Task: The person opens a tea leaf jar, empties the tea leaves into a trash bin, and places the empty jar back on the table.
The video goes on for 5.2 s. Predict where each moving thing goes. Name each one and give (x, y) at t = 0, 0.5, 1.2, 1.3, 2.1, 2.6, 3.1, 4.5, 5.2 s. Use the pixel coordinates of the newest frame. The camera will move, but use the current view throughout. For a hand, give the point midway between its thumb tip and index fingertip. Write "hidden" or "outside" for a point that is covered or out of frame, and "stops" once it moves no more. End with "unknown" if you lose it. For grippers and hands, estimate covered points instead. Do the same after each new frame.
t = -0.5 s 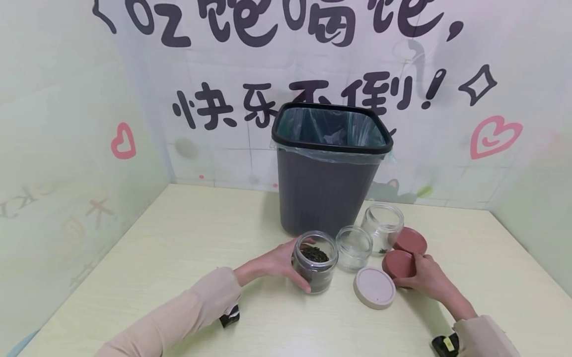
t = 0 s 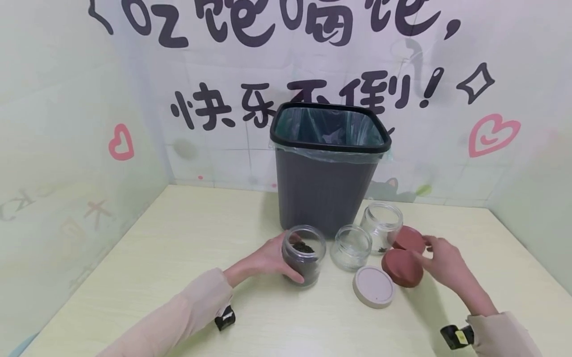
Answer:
clear glass tea jar: (303, 256) (261, 222) (237, 137) (242, 128) (284, 93) (292, 92) (297, 95) (304, 84) (312, 91)
left hand: (295, 257) (254, 219) (228, 139) (232, 130) (270, 92) (283, 91) (291, 97) (305, 88) (306, 93)
right hand: (407, 247) (391, 172) (370, 129) (368, 128) (359, 137) (365, 136) stops

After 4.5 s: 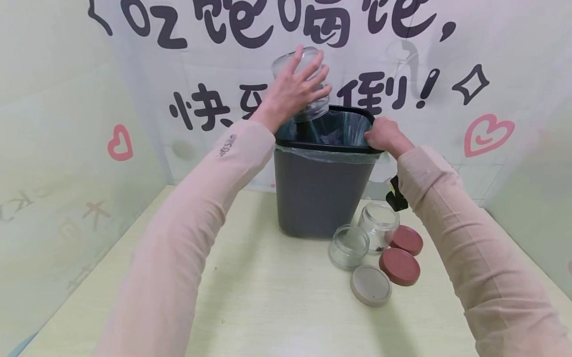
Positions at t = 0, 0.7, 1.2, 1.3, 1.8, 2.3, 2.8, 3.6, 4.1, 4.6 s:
clear glass tea jar: (302, 84) (310, 92) (308, 103) (306, 105) (303, 105) (304, 110) (308, 106) (303, 103) (304, 92) (297, 89)
left hand: (303, 89) (304, 94) (303, 108) (305, 113) (303, 108) (305, 117) (301, 107) (294, 104) (294, 94) (293, 87)

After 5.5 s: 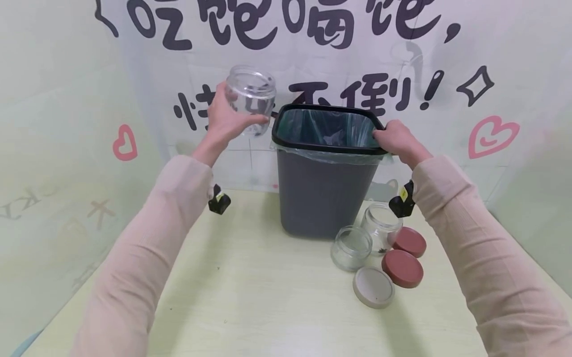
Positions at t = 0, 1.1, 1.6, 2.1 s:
clear glass tea jar: (250, 99) (269, 220) (297, 241) (308, 246)
left hand: (242, 100) (262, 217) (288, 238) (299, 245)

